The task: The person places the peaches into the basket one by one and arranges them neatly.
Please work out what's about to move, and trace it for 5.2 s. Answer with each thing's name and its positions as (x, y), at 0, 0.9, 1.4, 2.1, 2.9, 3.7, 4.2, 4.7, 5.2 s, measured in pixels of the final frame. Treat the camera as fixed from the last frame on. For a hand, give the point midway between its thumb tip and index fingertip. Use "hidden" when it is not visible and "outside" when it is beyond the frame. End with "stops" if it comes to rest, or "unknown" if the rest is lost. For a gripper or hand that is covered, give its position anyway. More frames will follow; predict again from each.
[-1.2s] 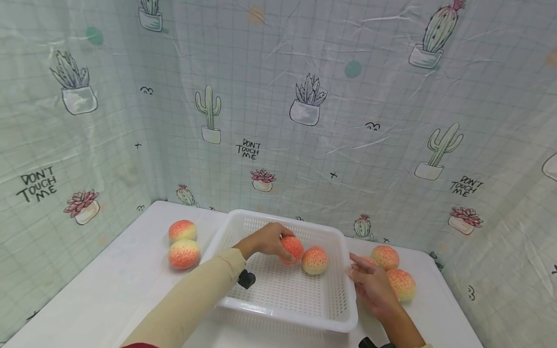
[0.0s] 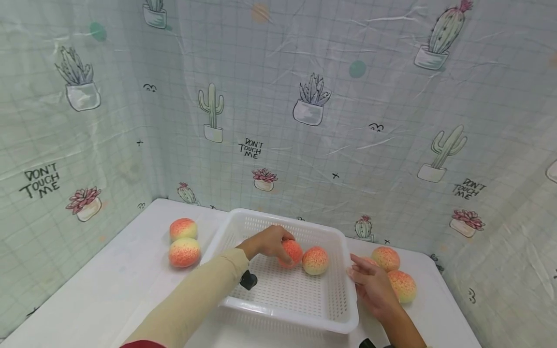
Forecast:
coral and yellow peach: (184, 253) (184, 253) (184, 253) (184, 252) (184, 249) (187, 232) (196, 227) (209, 226) (219, 227)
left hand: (292, 256) (279, 239) (211, 224) (180, 250) (183, 249) (186, 232) (199, 227) (212, 224) (222, 224)

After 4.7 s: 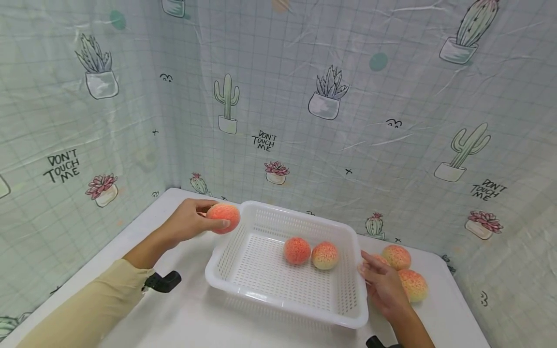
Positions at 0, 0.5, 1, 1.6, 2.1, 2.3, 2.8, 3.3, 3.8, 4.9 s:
coral and yellow peach: (223, 218) (232, 220) (246, 220) (257, 221) (261, 218) (262, 218) (265, 220) (267, 223) (268, 225) (270, 229)
left hand: (225, 216) (235, 217) (249, 219) (260, 223) (259, 216) (260, 217) (264, 219) (266, 221) (267, 223) (270, 227)

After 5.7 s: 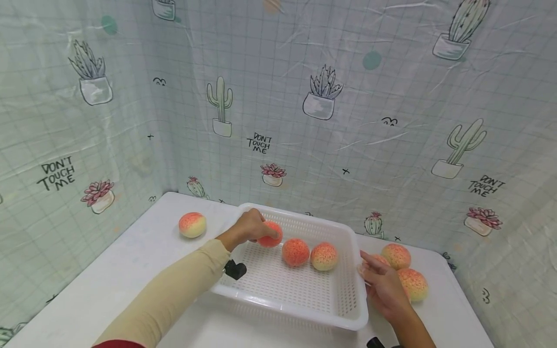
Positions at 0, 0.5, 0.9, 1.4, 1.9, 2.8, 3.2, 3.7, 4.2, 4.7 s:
left hand: (268, 235) (271, 235) (271, 237) (271, 238) (268, 235) (215, 197) (179, 211) (192, 217) stops

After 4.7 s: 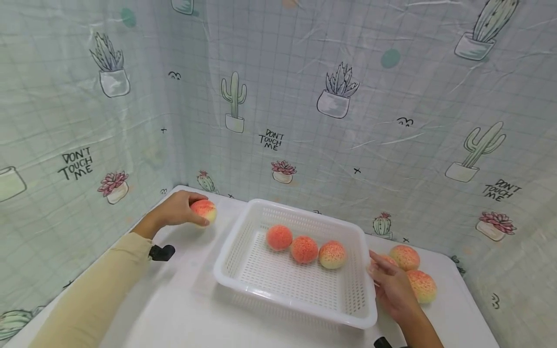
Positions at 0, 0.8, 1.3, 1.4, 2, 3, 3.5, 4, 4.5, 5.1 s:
pink and pale yellow peach: (203, 213) (214, 208) (225, 211) (230, 212) (245, 221) (263, 225) (261, 230) (261, 232) (260, 235) (258, 238)
left hand: (206, 212) (217, 207) (229, 210) (234, 212) (248, 222) (265, 228) (263, 232) (264, 234) (263, 238) (261, 241)

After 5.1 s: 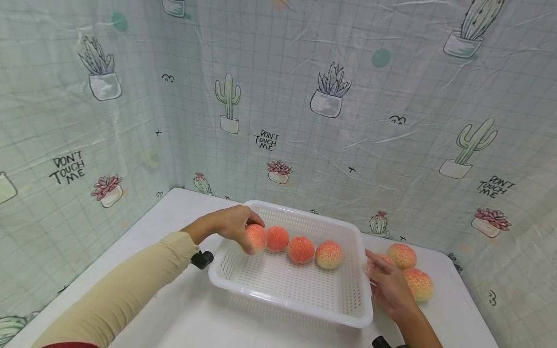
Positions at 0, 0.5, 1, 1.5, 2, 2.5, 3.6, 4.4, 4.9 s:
pink and pale yellow peach: (253, 239) (255, 243) (254, 246) (254, 250) stops
left hand: (257, 242) (257, 248) (257, 250) (257, 251) (259, 251) (259, 249) (240, 222) (219, 220) (227, 229)

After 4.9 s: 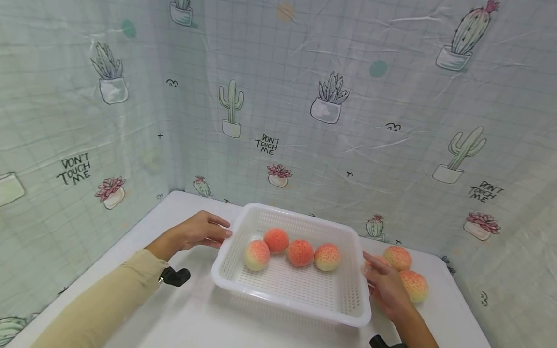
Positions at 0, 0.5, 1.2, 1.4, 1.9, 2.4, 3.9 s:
right hand: (362, 259) (362, 258) (375, 257) (381, 257) (397, 261) (416, 272) (394, 293)

